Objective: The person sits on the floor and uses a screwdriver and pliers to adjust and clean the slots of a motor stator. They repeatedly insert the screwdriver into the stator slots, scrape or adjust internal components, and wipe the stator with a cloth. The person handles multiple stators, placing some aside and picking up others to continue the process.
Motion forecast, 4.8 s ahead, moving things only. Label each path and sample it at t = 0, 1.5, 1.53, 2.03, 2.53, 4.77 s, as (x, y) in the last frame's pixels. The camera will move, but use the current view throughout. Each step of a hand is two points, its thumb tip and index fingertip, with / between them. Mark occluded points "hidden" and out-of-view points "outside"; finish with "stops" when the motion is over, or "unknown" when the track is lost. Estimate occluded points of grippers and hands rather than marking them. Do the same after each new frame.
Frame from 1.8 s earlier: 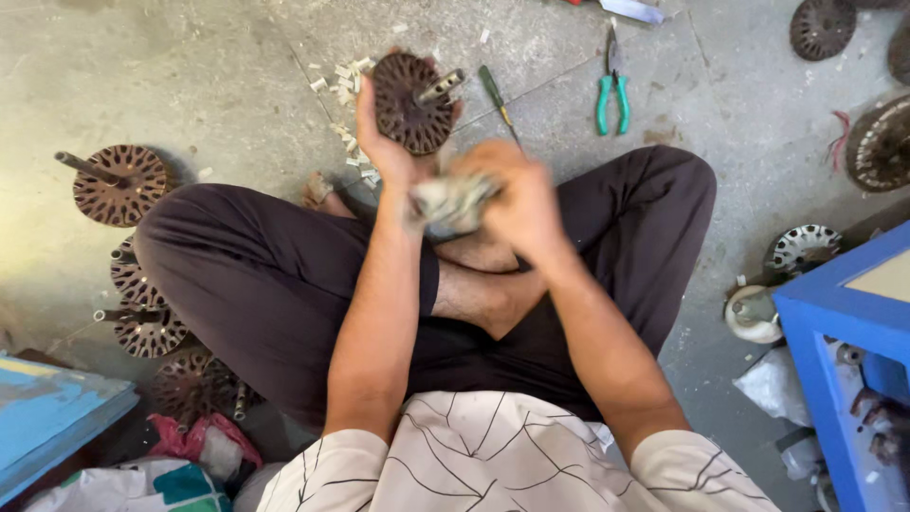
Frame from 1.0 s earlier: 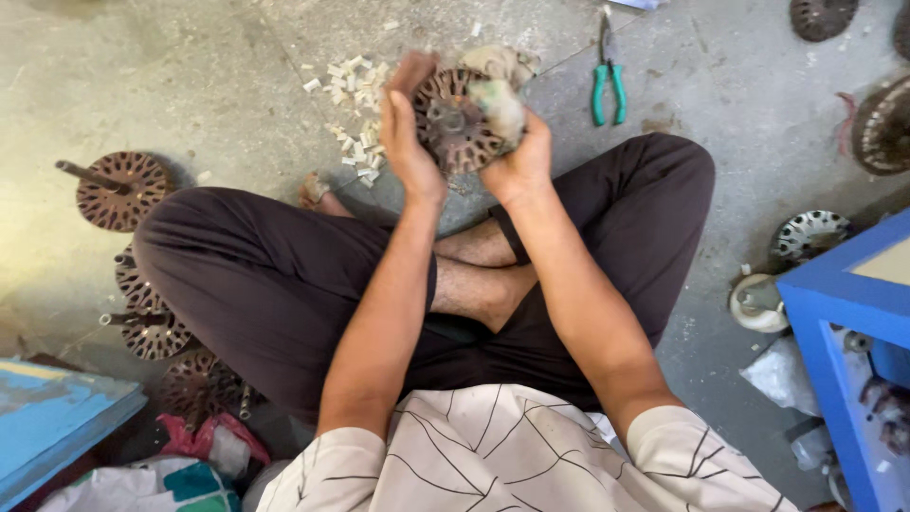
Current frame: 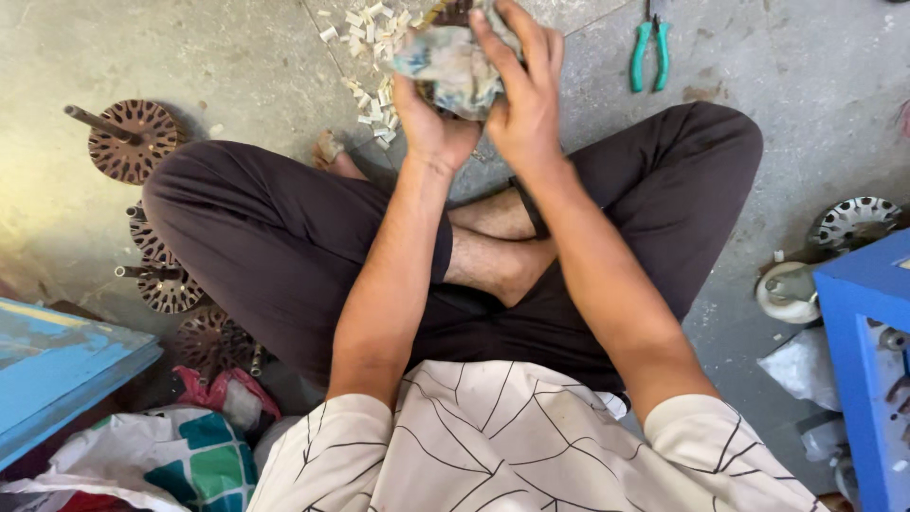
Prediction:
rusty brown motor stator with shaft: (449, 43) (189, 88) (187, 93) (146, 113) hidden (137, 124)
dirty green and beige cloth: (452, 68) (789, 26) (787, 24) (847, 40) (828, 99) outside
left hand: (399, 51)/(449, 23) (229, 100)/(146, 46) (228, 106)/(144, 51) (190, 124)/(94, 90) (316, 32)/outside outside
right hand: (510, 94)/(487, 26) (795, 49)/(823, 11) (794, 50)/(822, 9) (841, 77)/(873, 41) outside/(905, 67) outside

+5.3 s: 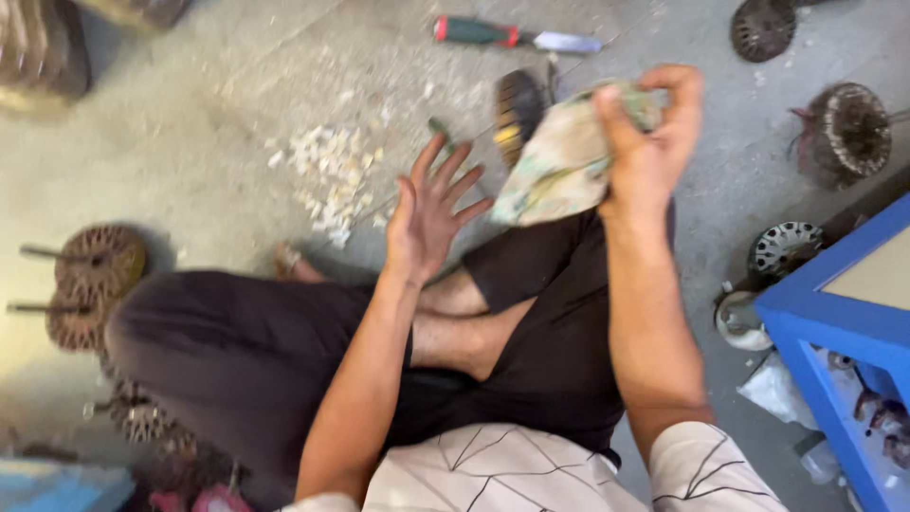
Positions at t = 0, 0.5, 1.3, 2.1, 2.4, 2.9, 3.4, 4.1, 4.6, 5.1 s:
dirty green and beige cloth: (569, 154) (434, 169) (351, 230) (420, 196) (382, 204) (455, 200) (633, 142) stops
dark gray motor stator with shaft: (519, 114) (360, 197) (354, 181) (386, 178) (394, 154) (377, 154) (422, 174) (424, 175) (424, 175) (422, 168)
green-handled screwdriver: (455, 154) (455, 154) (455, 154) hidden hidden hidden (486, 188) (524, 130) (491, 150) (486, 150)
left hand: (396, 180)/(440, 137) (291, 194)/(334, 130) (313, 181)/(336, 135) (393, 182)/(337, 151) (334, 164)/(377, 151) (328, 173)/(361, 143) (397, 177)/(412, 160) (399, 173)/(418, 187) (398, 173)/(415, 181) (398, 168)/(412, 175)
right hand: (603, 100)/(643, 93) (429, 174)/(453, 141) (401, 248)/(370, 230) (419, 186)/(417, 165) (408, 229)/(403, 211) (494, 187)/(474, 163) (481, 188)/(499, 173) (479, 157)/(492, 144) (445, 167)/(450, 165) (439, 167)/(450, 162)

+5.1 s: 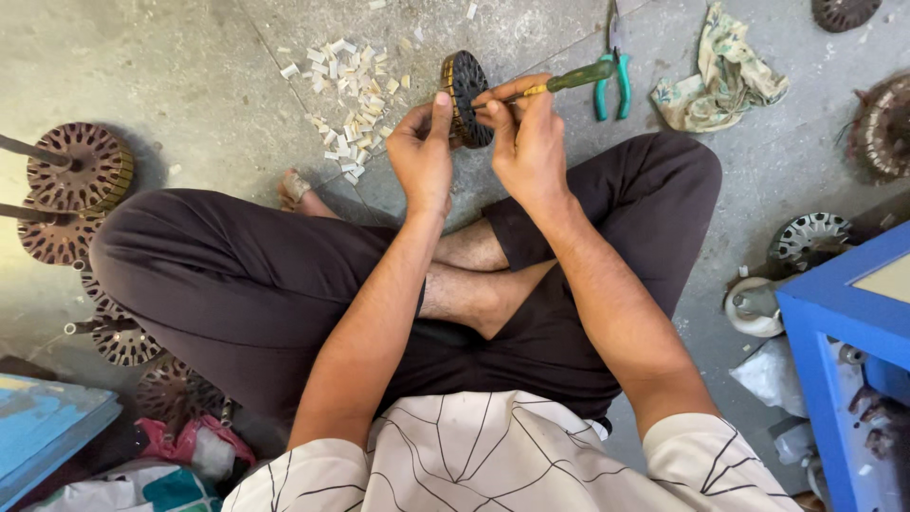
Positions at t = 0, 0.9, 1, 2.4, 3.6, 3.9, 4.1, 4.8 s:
dark gray motor stator with shaft: (466, 100) (470, 108) (470, 109) (463, 99) (471, 117) (475, 114) (468, 108) (466, 77)
green-handled screwdriver: (536, 90) (561, 97) (572, 93) (522, 112) (502, 122) (515, 106) (520, 106) (491, 149)
left hand: (441, 95)/(453, 107) (447, 108)/(455, 120) (446, 108)/(453, 116) (442, 101)/(448, 109) (454, 103)/(447, 121) (446, 91)/(444, 97) (432, 81)/(435, 93) (435, 59)/(445, 35)
right hand: (494, 98)/(507, 94) (510, 105)/(525, 94) (517, 102)/(532, 89) (483, 110)/(493, 107) (488, 131)/(491, 127) (520, 100)/(522, 95) (516, 104)/(518, 100) (488, 134)/(485, 126)

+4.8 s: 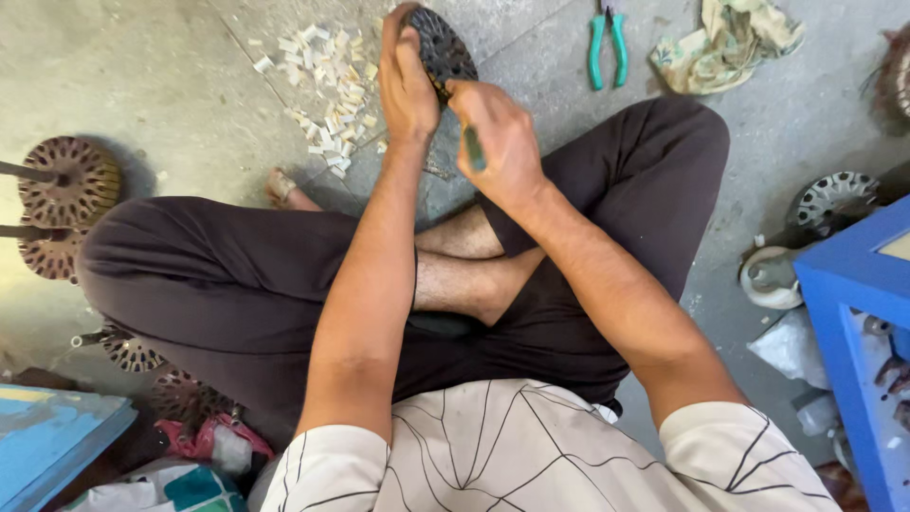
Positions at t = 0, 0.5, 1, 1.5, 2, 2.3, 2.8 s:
dark gray motor stator with shaft: (442, 54) (446, 67) (450, 70) (449, 75) (437, 84) (447, 85) (439, 78)
green-handled screwdriver: (468, 131) (548, 71) (556, 68) (544, 75) (477, 121) (537, 75) (488, 107)
left hand: (406, 37)/(416, 10) (407, 27)/(427, 21) (414, 32)/(433, 21) (409, 36)/(423, 39) (409, 47)/(408, 43) stops
right hand: (464, 115)/(459, 107) (496, 84)/(509, 81) (503, 78)/(519, 76) (495, 81)/(508, 80) (471, 119)/(472, 111) (491, 83)/(499, 83) (473, 108)/(474, 98)

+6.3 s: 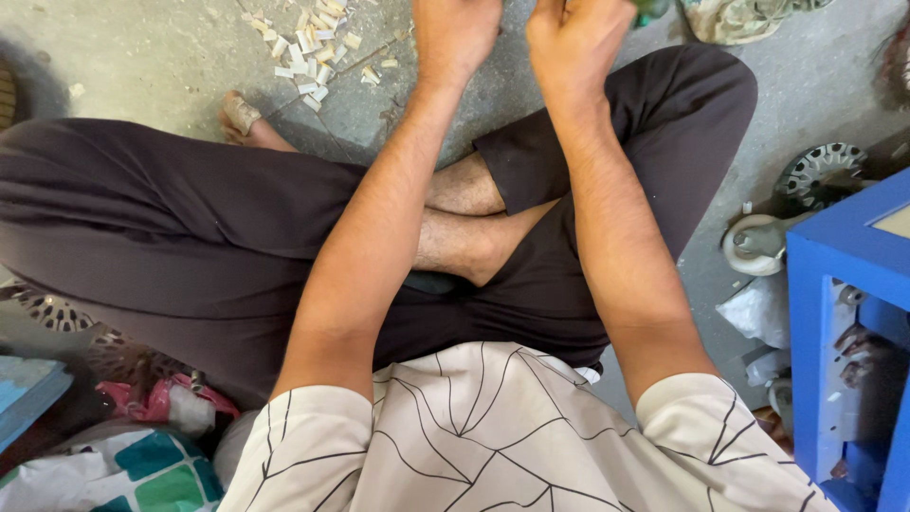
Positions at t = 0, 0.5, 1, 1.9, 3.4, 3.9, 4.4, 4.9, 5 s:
dark gray motor stator with shaft: hidden outside outside outside (436, 48) (437, 46) (438, 44) (448, 29) (449, 15)
green-handled screwdriver: (637, 7) hidden hidden hidden (572, 32) (466, 37) (538, 31) (512, 28) (466, 66)
right hand: outside/(567, 17) outside/(568, 3) outside outside (513, 36)/(510, 35) (449, 63)/(451, 47) (495, 36)/(499, 35) (469, 50)/(475, 41) (465, 74)/(465, 57)

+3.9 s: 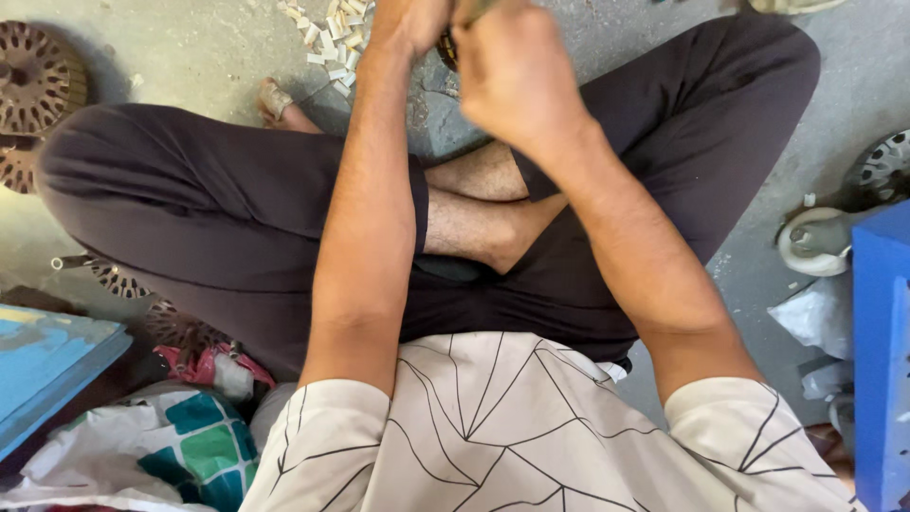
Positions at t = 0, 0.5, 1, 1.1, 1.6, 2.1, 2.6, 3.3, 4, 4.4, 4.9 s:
dark gray motor stator with shaft: (463, 26) (463, 24) (467, 4) outside (467, 4) (473, 12) (469, 4) (471, 0) outside outside outside
green-handled screwdriver: (476, 9) (555, 0) outside (475, 39) outside (589, 13) (530, 18) (587, 4) (546, 1) (551, 23) (645, 41)
right hand: (461, 37)/(461, 20) (510, 7)/(514, 6) (480, 22)/(485, 12) (476, 48)/(473, 29) (485, 44)/(496, 22) (516, 26)/(531, 20) (492, 30)/(504, 23) (521, 13)/(540, 13) (499, 23)/(512, 6) (515, 7)/(512, 5) (545, 17)/(570, 10)

